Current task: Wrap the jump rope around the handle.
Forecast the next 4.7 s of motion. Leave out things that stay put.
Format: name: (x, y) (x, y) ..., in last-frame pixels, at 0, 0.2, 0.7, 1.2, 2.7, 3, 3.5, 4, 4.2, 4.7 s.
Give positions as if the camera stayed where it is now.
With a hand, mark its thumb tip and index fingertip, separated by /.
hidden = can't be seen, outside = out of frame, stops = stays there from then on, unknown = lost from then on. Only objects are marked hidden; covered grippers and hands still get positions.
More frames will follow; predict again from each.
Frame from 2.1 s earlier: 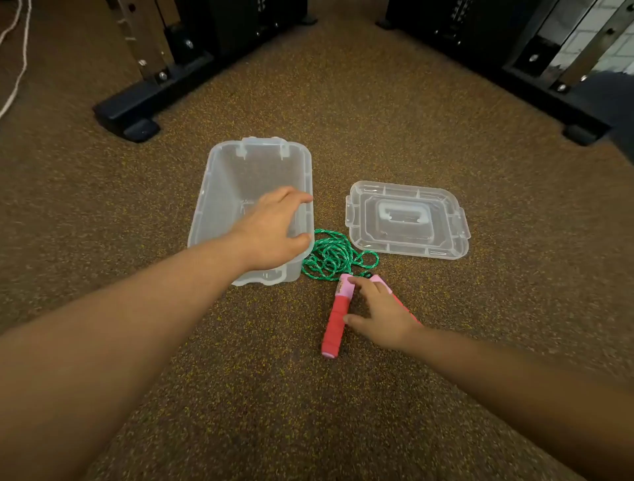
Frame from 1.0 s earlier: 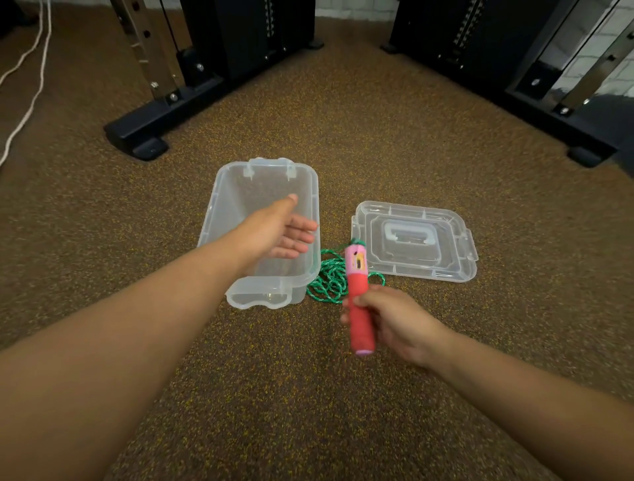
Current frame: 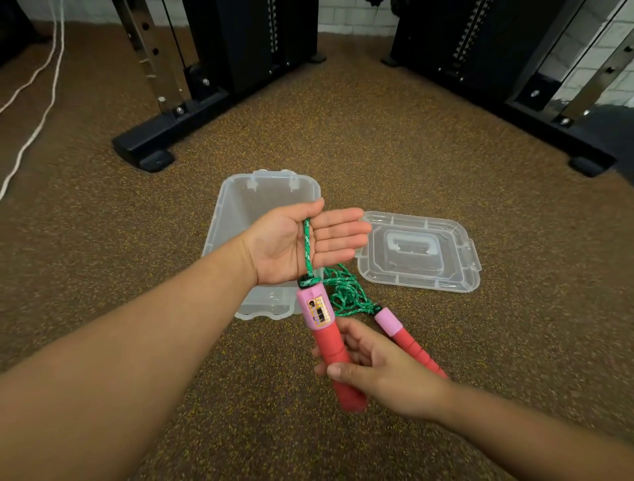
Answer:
green jump rope with red and pink handles: (317, 300) (322, 301) (310, 309) (316, 278) (322, 264) (317, 270) (318, 277) (313, 270) (308, 265) (301, 260)
left hand: (323, 207)/(362, 224) (341, 215)/(376, 235) (361, 237)/(391, 272) (316, 192)/(357, 210) (324, 173)/(361, 202) (325, 176)/(378, 251) (372, 232)/(383, 272) (340, 194)/(337, 218) (327, 184)/(325, 208) (320, 177)/(319, 201)
right hand: (326, 373)/(315, 332) (326, 363)/(318, 331) (338, 277)/(320, 253) (332, 324)/(322, 338) (340, 293)/(342, 312) (365, 245)/(360, 267) (365, 222)/(361, 247) (361, 250)/(341, 252) (369, 269)/(348, 257) (380, 341)/(372, 331)

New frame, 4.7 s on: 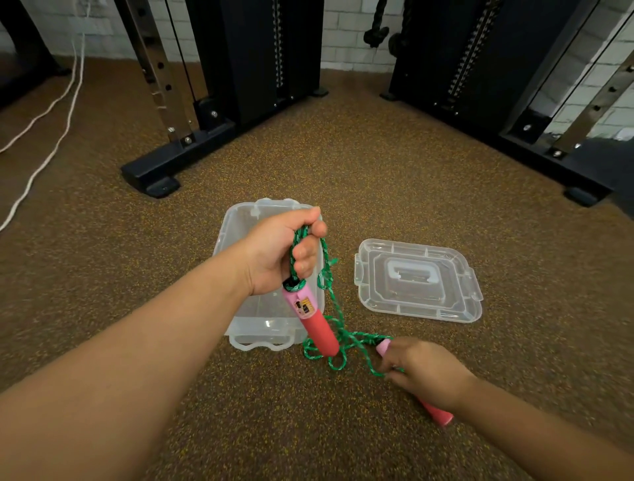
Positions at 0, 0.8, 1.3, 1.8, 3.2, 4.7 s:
green jump rope with red and pink handles: (302, 291) (309, 283) (318, 296) (323, 304) (336, 296) (341, 287)
left hand: (322, 211)/(321, 235) (322, 221)/(351, 236) (339, 234)/(359, 294) (368, 271)/(381, 301) (343, 214)/(372, 307) (349, 213)/(382, 302)
right hand: (382, 375)/(373, 364) (345, 311)/(330, 321) (347, 261)/(361, 298) (378, 240)/(378, 269) (363, 232)/(366, 258) (377, 222)/(375, 256)

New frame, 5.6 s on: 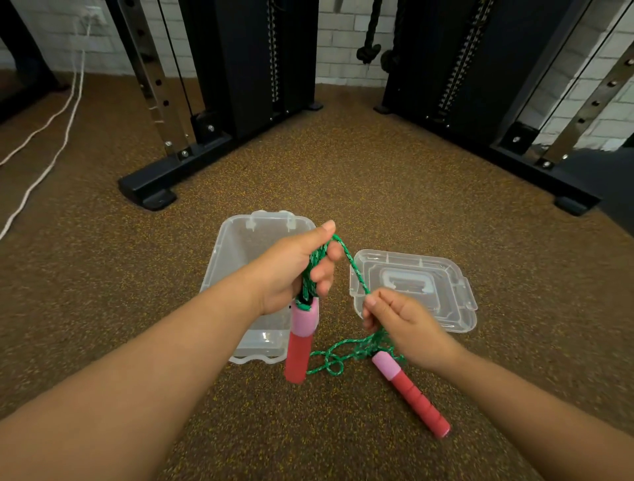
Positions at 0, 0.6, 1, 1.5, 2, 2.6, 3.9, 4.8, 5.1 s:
green jump rope with red and pink handles: (310, 288) (313, 292) (307, 272) (327, 299) (312, 298) (300, 280) (326, 276) (333, 302) (327, 275)
left hand: (336, 222)/(337, 257) (348, 227)/(340, 262) (315, 215)/(347, 231) (357, 242)/(369, 307) (353, 249)/(346, 277) (330, 225)/(326, 247) (329, 221)/(368, 247) (374, 259)/(370, 296) (337, 218)/(364, 243)
right hand: (364, 301)/(363, 321) (341, 279)/(334, 248) (339, 318)/(330, 333) (360, 268)/(372, 303) (385, 263)/(358, 284) (387, 355)/(381, 349) (341, 304)/(365, 323) (371, 258)/(371, 282) (365, 293)/(366, 317)

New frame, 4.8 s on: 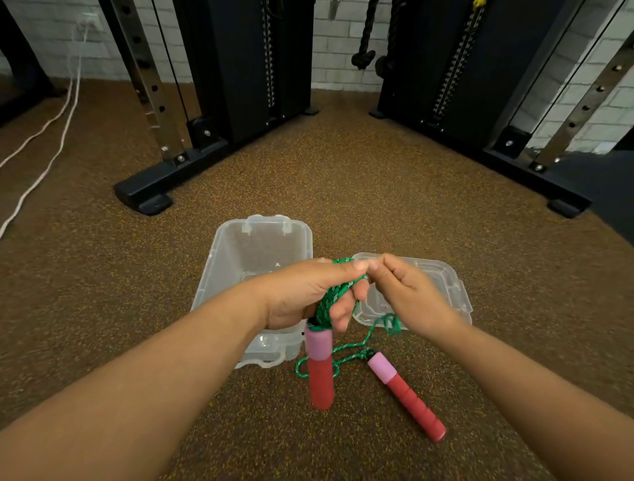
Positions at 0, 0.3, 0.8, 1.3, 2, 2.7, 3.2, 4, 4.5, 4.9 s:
green jump rope with red and pink handles: (327, 305) (321, 278) (330, 279) (325, 296) (320, 265) (334, 270) (330, 275) (341, 256) (341, 282) (332, 264)
left hand: (367, 263)/(363, 299) (331, 222)/(357, 246) (319, 211)/(366, 261) (366, 252)/(353, 301) (329, 221)/(353, 226) (350, 208)/(357, 300) (350, 219)/(363, 242) (314, 179)/(383, 241) (376, 234)/(379, 278) (348, 204)/(372, 224)
right hand: (365, 262)/(365, 285) (359, 296)/(360, 320) (337, 319)/(347, 331) (372, 255)/(374, 279) (350, 324)/(354, 338) (369, 244)/(374, 275) (377, 255)/(370, 287) (360, 303)/(348, 319) (395, 227)/(390, 252) (370, 261)/(364, 288)

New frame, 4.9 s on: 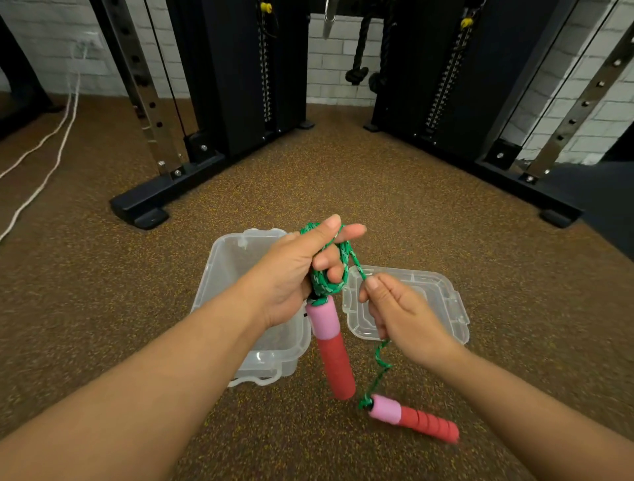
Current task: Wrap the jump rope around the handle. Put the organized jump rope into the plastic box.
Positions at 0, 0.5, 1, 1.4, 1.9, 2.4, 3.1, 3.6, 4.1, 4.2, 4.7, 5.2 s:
green jump rope with red and pink handles: (328, 280) (316, 264) (345, 287) (330, 287) (321, 267) (334, 253) (351, 304) (338, 308) (354, 290) (354, 287) (295, 249) (257, 261)
clear plastic box: (250, 296) (250, 296) (250, 296) (250, 296) (250, 296) (250, 296) (250, 296) (250, 296) (250, 296) (250, 296) (250, 296) (231, 319)
left hand: (342, 221)/(366, 239) (338, 225)/(347, 245) (363, 232)/(365, 300) (344, 223)/(353, 256) (323, 217)/(341, 218) (362, 247)/(355, 274) (386, 253)/(353, 319) (343, 337)/(365, 329) (348, 285)/(358, 269) (347, 272)/(359, 262) (285, 222)/(302, 211) (249, 233)/(265, 221)
right hand: (365, 277)/(359, 303) (332, 333)/(332, 358) (383, 246)/(378, 281) (379, 250)/(373, 280) (350, 303)/(347, 325) (329, 320)/(337, 322) (337, 346)/(326, 312) (339, 322)/(334, 314) (356, 292)/(352, 286) (352, 287)/(349, 278) (311, 304)/(307, 276) (290, 301)/(297, 306)

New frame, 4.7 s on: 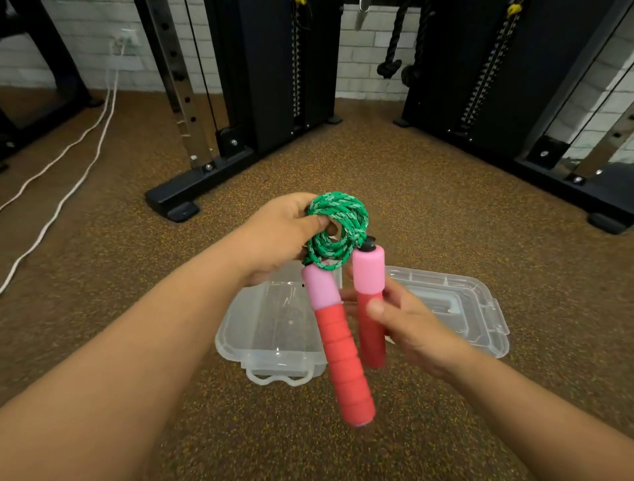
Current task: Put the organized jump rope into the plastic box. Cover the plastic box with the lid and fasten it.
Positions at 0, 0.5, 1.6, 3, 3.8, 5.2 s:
green jump rope with red and pink handles: (339, 250) (298, 261) (308, 271) (310, 327) (322, 336) (322, 336)
clear plastic box: (277, 312) (266, 318) (307, 350) stops
clear plastic lid: (441, 308) (441, 308) (441, 308) (441, 308) (441, 308) (493, 306)
left hand: (327, 221)/(346, 211) (289, 231)/(306, 220) (297, 247)/(310, 236) (289, 318)/(290, 314) (450, 383)/(452, 329) (470, 305)/(469, 289)
right hand: (358, 311)/(346, 278) (323, 302)/(329, 306) (305, 313)/(309, 289) (325, 357)/(314, 315) (460, 365)/(453, 334) (518, 333)/(525, 323)

